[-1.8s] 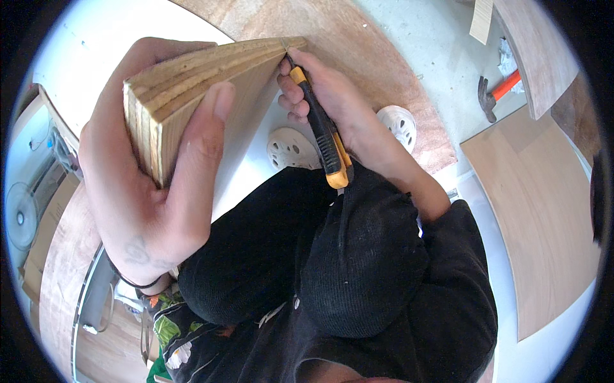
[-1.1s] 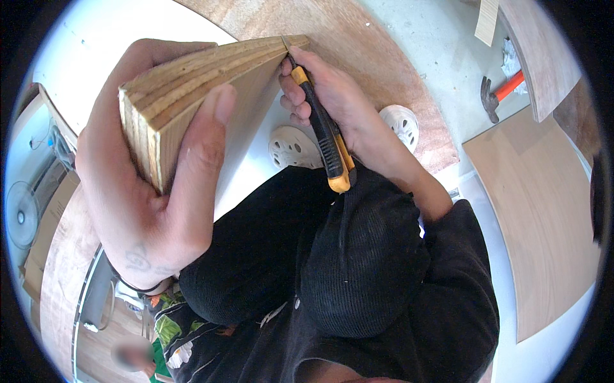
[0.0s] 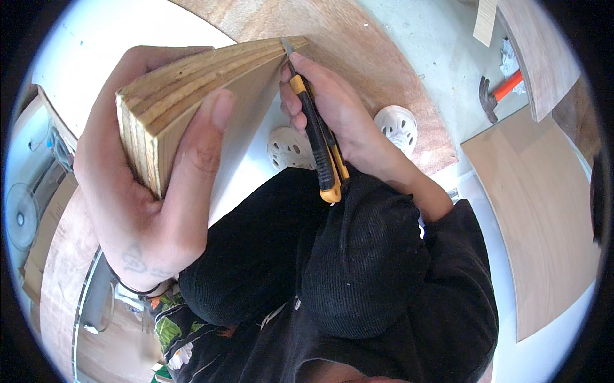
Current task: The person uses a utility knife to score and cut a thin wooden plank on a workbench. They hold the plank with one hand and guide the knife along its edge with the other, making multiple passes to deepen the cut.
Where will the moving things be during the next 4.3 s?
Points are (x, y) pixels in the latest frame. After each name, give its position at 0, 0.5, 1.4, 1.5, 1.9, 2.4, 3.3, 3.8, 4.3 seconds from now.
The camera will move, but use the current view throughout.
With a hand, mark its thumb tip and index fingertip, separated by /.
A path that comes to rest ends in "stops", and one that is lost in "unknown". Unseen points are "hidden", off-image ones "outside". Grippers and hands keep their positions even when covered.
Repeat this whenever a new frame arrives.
black and yellow utility knife: (318, 132) (319, 134) (318, 130) (319, 131) (322, 137) (326, 140) (309, 135) (311, 140) (317, 146)

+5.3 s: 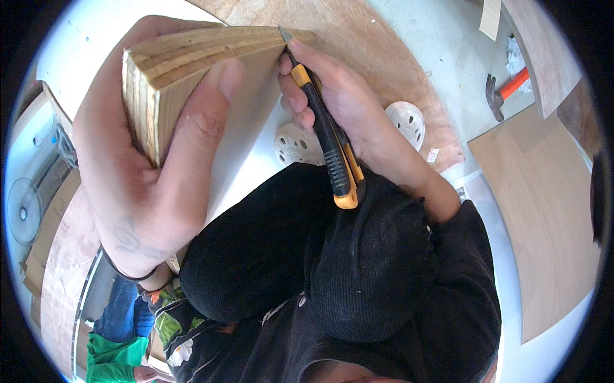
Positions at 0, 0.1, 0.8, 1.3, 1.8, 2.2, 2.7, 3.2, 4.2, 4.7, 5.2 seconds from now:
plywood board: (226, 118) (225, 118) (228, 122) (228, 125) (236, 123) (219, 137) (217, 148) (226, 113) (240, 96) (233, 98) (231, 105)
black and yellow utility knife: (325, 129) (328, 134) (336, 137) (331, 135) (332, 129) (326, 119) (312, 127) (305, 130) (313, 130) (318, 136) (311, 135)
left hand: (220, 78)/(221, 54) (219, 76)/(221, 52) (227, 74)/(224, 48) (226, 74)/(224, 48) (235, 76)/(234, 52) (221, 82)/(216, 52) (206, 72)/(207, 53) (196, 91)/(191, 46) (209, 108)/(183, 50) (208, 111)/(191, 56) (207, 110)/(193, 51)
right hand: (298, 43)/(284, 72) (298, 47)/(286, 77) (300, 50)/(289, 77) (298, 47)/(286, 77) (296, 41)/(283, 71) (302, 45)/(278, 69) (295, 54)/(269, 72) (290, 56)/(269, 81) (294, 54)/(273, 88) (297, 55)/(277, 90) (295, 50)/(273, 84)

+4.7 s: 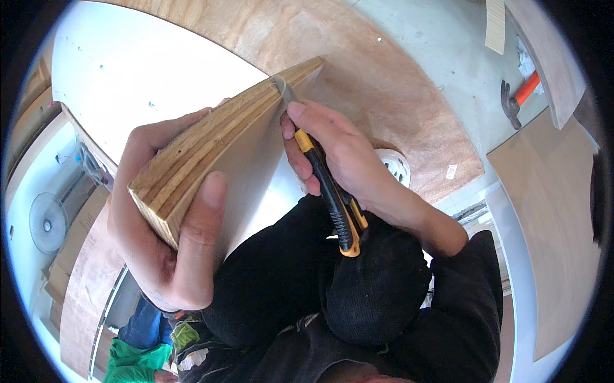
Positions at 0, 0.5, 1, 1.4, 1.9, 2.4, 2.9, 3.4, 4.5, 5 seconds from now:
plywood board: (236, 168) (235, 175) (238, 176) (238, 178) (239, 185) (242, 188) (244, 192) (242, 188) (240, 197) (234, 195)
black and yellow utility knife: (325, 180) (319, 180) (318, 180) (324, 185) (326, 184) (326, 186) (322, 188) (321, 188) (320, 191) (316, 195)
left hand: (214, 189)/(194, 124) (214, 188)/(195, 121) (219, 183)/(199, 123) (219, 183)/(203, 124) (223, 181)/(209, 124) (223, 180)/(208, 124) (228, 183)/(214, 130) (225, 183)/(210, 128) (219, 176)/(213, 129) (221, 185)/(216, 129)

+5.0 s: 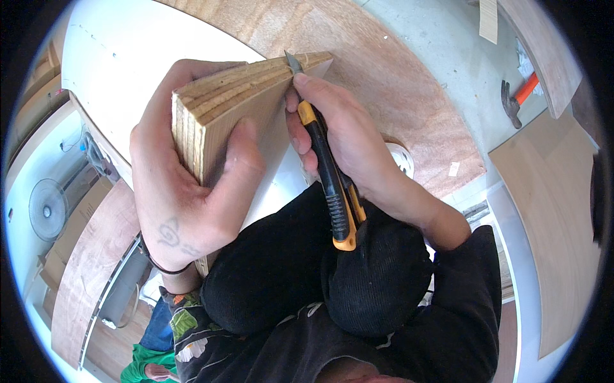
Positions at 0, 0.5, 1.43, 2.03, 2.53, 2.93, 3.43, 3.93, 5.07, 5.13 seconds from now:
plywood board: (251, 144) (252, 143) (248, 153) (246, 145) (247, 146) (247, 151) (252, 157) (252, 161) (243, 158) (244, 158)
black and yellow utility knife: (326, 164) (322, 168) (320, 181) (325, 182) (318, 189) (310, 191) (311, 198) (305, 195) (300, 197) (303, 200)
left hand: (242, 130)/(241, 83) (235, 141)/(240, 84) (239, 147)/(245, 95) (243, 134)/(242, 84) (238, 136)/(239, 89) (236, 130)/(234, 87) stops
right hand: (306, 75)/(287, 109) (306, 76)/(288, 113) (305, 84)/(282, 122) (304, 83)/(281, 122) (301, 86)/(277, 126) (294, 87)/(271, 127) (292, 91)/(268, 133) (289, 80)/(264, 125) (284, 86)/(259, 131) (285, 90)/(262, 137)

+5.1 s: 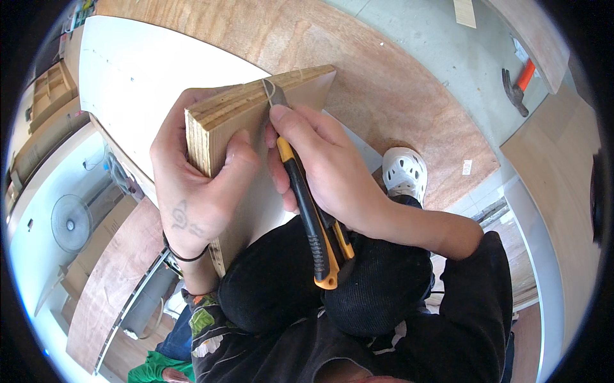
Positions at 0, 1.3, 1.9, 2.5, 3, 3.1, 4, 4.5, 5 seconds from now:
plywood board: (251, 161) (254, 164) (254, 162) (251, 162) (261, 170) (259, 172) (258, 160) stops
black and yellow utility knife: (305, 196) (305, 206) (307, 208) (304, 211) (318, 195) (321, 190) (299, 203) (303, 204) (305, 212)
left hand: (242, 136)/(240, 105) (245, 133)/(239, 105) (243, 133)/(240, 105) (243, 135)/(239, 108) (242, 128)/(231, 101) (241, 124)/(227, 96) (250, 151)/(227, 111) (254, 154)/(235, 117) (259, 156)/(235, 120)
right hand: (281, 103)/(267, 144) (282, 107)/(262, 151) (280, 106)/(262, 150) (274, 108)/(259, 153) (277, 105)/(266, 140) (278, 100)/(267, 137) (281, 125)/(266, 153) (283, 117)/(271, 151) (289, 119)/(272, 156)

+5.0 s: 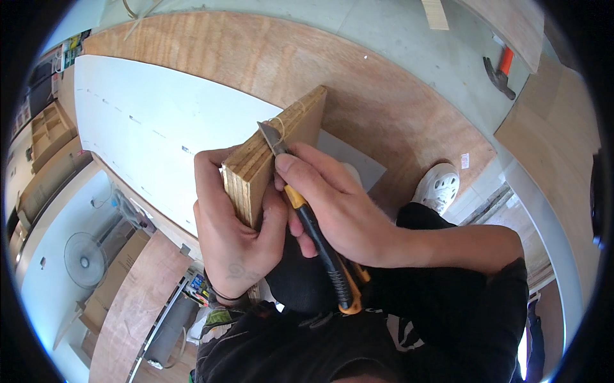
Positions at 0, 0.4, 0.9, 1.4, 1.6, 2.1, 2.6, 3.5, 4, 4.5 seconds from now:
plywood board: (269, 190) (277, 184) (269, 183) (270, 177) stops
black and yellow utility knife: (316, 232) (393, 167) (382, 162) (403, 115) (410, 126) (387, 150) (369, 125) (342, 105) (375, 100) (381, 107)
left hand: (268, 187)/(243, 158) (270, 184)/(242, 146) (213, 173)/(256, 122) (285, 86)/(301, 91) (296, 84)/(294, 101) (271, 54)/(274, 55) (304, 98)/(297, 111) (291, 106)/(298, 116) (295, 93)/(285, 107) (263, 73)/(256, 57)
right hand: (290, 153)/(280, 186) (367, 100)/(357, 116) (339, 156)/(347, 137) (366, 96)/(383, 88) (389, 109)/(400, 97) (372, 131)/(378, 125) (339, 112)/(344, 102) (307, 106)/(318, 87) (350, 86)/(358, 70) (369, 97)/(375, 83)

